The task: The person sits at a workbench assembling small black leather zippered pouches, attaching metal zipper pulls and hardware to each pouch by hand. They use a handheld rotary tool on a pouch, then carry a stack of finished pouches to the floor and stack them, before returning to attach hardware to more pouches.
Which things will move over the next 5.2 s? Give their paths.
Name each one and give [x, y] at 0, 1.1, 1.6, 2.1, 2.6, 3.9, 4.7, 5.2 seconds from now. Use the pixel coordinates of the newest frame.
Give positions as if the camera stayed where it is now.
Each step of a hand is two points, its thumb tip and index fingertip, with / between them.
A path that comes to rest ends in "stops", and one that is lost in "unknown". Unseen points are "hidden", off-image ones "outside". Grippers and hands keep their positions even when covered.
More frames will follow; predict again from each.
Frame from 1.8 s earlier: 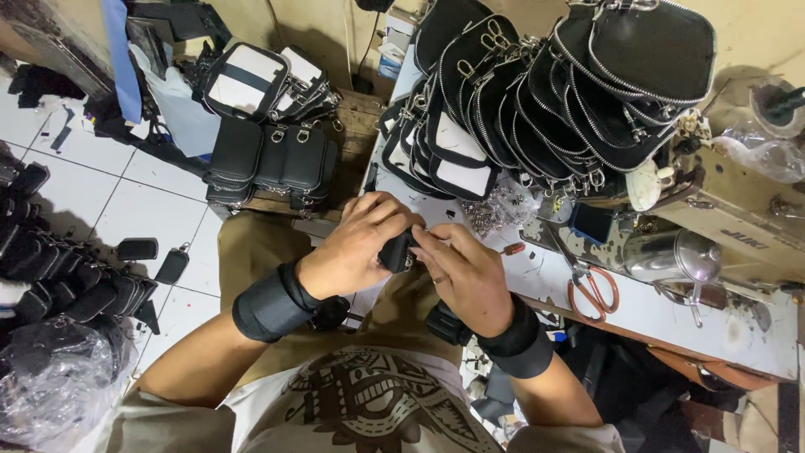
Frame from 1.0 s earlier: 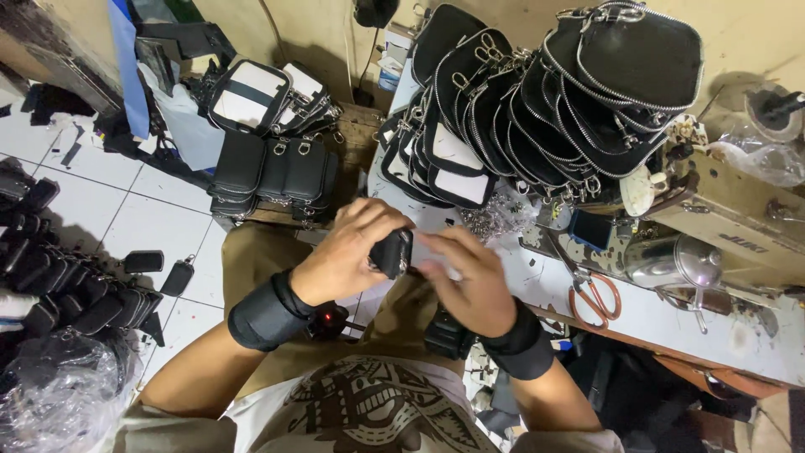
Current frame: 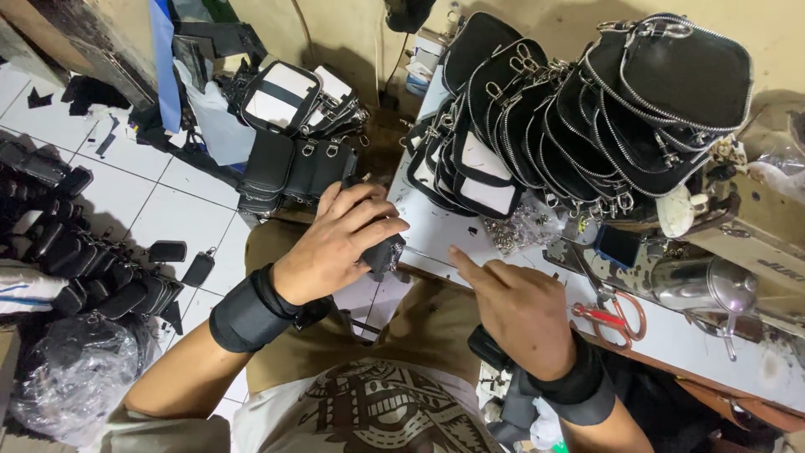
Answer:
black leather zip pouch with clasp: [377, 242] [386, 246] [387, 251] [387, 251] [384, 239] [408, 259] stops
red-handled screwdriver: [516, 284] [530, 292] [530, 295] [525, 289] [486, 262] [469, 260] [470, 254] [477, 270]
left hand: [366, 263]/[404, 224] [367, 266]/[412, 226] [369, 274]/[416, 231] [370, 275]/[410, 226] [380, 265]/[408, 205] [405, 271]/[431, 234] [404, 274]/[428, 239] [403, 267]/[428, 228]
right hand: [482, 273]/[449, 251] [491, 279]/[464, 251] [492, 269]/[459, 262] [488, 266]/[456, 259] [439, 256]/[449, 235] [434, 230]/[438, 222] [429, 237]/[434, 234] [427, 253]/[437, 237]

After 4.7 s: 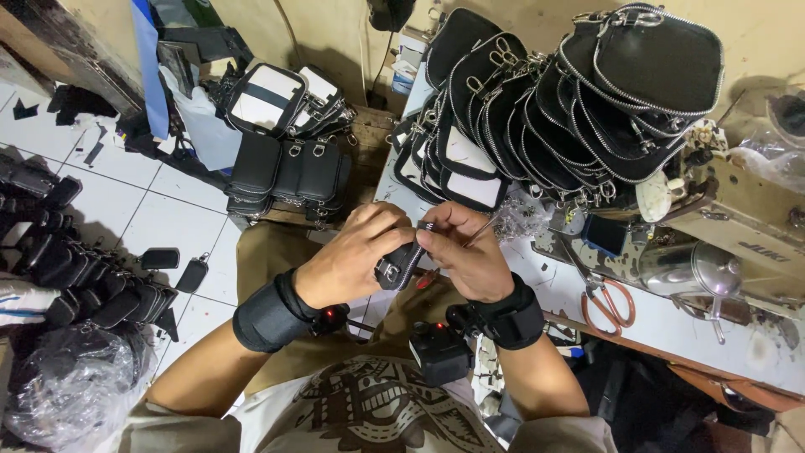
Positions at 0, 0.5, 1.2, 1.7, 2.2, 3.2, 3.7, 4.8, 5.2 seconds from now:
black leather zip pouch with clasp: [399, 260] [395, 259] [394, 255] [394, 256] [385, 252] [374, 236] [377, 251] [363, 244] [366, 241]
red-handled screwdriver: [459, 250] [466, 265] [455, 281] [461, 284] [507, 257] [529, 291] [549, 282] [507, 272] [494, 267]
left hand: [396, 273]/[418, 237] [394, 266]/[417, 226] [393, 259]/[416, 221] [391, 257]/[414, 220] [371, 252]/[406, 217] [385, 235]/[400, 228] [368, 263]/[399, 222] [390, 274]/[390, 214] [391, 279]/[386, 213]
right hand: [418, 235]/[423, 231] [416, 250]/[425, 235] [409, 255]/[412, 242] [409, 253]/[412, 233] [460, 268]/[452, 243] [458, 256]/[437, 254] [473, 255]/[452, 252] [456, 243]/[451, 251] [455, 248]/[455, 252]

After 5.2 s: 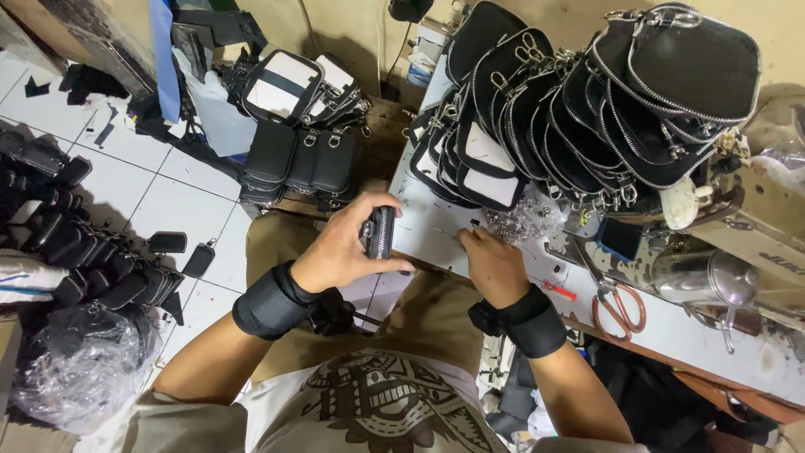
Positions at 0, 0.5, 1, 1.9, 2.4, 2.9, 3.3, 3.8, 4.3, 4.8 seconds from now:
black leather zip pouch with clasp: [379, 233] [385, 246] [387, 249] [373, 236] [315, 214] [273, 158] [305, 150] [306, 157] stops
left hand: [403, 272]/[400, 205] [393, 265]/[412, 221] [374, 265]/[412, 225] [398, 275]/[399, 207] [349, 206]/[315, 177] [297, 142]/[254, 126] [313, 127]/[279, 108] [303, 127]/[285, 123] [301, 128]/[280, 104] [300, 157]/[272, 112]
right hand: [466, 243]/[466, 247] [465, 248]/[439, 245] [444, 236]/[428, 243] [457, 232]/[454, 229] [457, 246]/[457, 245] [464, 239]/[472, 244] [468, 239]/[478, 246] [468, 243]/[475, 243] [471, 241]/[479, 244] [479, 257]/[484, 248]

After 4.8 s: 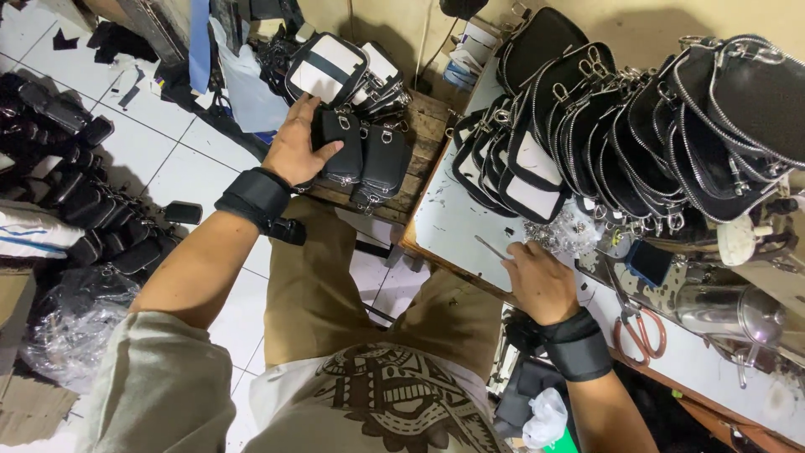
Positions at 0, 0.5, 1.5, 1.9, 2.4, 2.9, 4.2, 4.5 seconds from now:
black leather zip pouch with clasp: [341, 146] [341, 146] [340, 144] [335, 146] [332, 159] [334, 167] [328, 178] [328, 178]
stack of black leather pouches: [351, 157] [347, 163] [320, 142] [321, 139] [316, 144] [311, 163] [310, 172] [308, 176]
left hand: [342, 145]/[319, 97] [337, 148]/[299, 111] [325, 146]/[297, 131] [323, 146]/[301, 124] [308, 165]/[294, 135] [309, 161]/[299, 142] [296, 172]/[292, 154] [287, 174]/[286, 156]
right hand: [505, 266]/[512, 258] [418, 225]/[427, 207] [387, 148]/[409, 160] [377, 156]/[405, 164] [376, 171]/[398, 159] [382, 177]/[405, 160] [375, 173]/[384, 160] [388, 181]/[375, 175]

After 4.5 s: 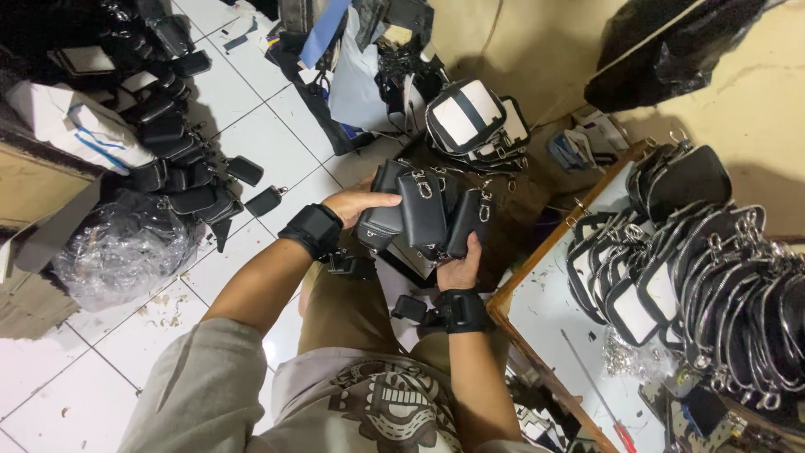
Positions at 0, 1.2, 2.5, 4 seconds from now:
black leather zip pouch with clasp: [424, 210] [383, 213] [226, 283] [197, 254]
stack of black leather pouches: [423, 216] [387, 218] [226, 276] [194, 250]
left hand: [400, 201]/[400, 179] [377, 220]/[378, 199] [242, 320]/[227, 303] [240, 277]/[195, 289]
right hand: [476, 235]/[462, 220] [469, 244]/[458, 224] [315, 297]/[314, 283] [253, 256]/[261, 231]

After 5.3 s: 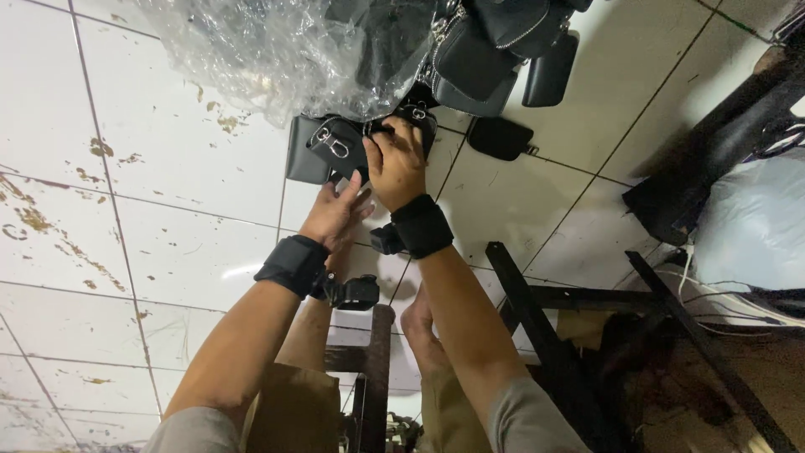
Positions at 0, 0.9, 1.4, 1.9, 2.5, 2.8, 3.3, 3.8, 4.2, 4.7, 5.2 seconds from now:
black leather zip pouch with clasp: [346, 148] [337, 185] [370, 198] stops
stack of black leather pouches: [358, 146] [338, 188] [373, 199] stops
small black leather pouch: [499, 137] [499, 137] [506, 153] [553, 142] [555, 153] [541, 90] [531, 88] [604, 111] [463, 64] hidden hidden
small black leather pouch: [550, 69] [550, 69] [550, 69] [550, 69] [550, 69] [550, 69] [529, 94] [631, 139] hidden hidden hidden
left hand: [359, 172]/[344, 176] [343, 195]/[325, 183] [321, 221]/[310, 207] [325, 245]/[317, 227] [363, 238]/[358, 217] [387, 244]/[385, 224] [398, 250]/[393, 230] [380, 269]/[378, 250] [384, 305]/[378, 290] [396, 366]/[388, 340] outside
right hand: [363, 139]/[370, 139] [364, 183]/[386, 155] [481, 160]/[511, 121] [551, 127]/[532, 115] [529, 151]/[522, 149] [499, 110]/[547, 78] [495, 124]/[544, 77] [532, 144]/[593, 100] [477, 83]/[466, 21] [501, 279]/[527, 247] outside

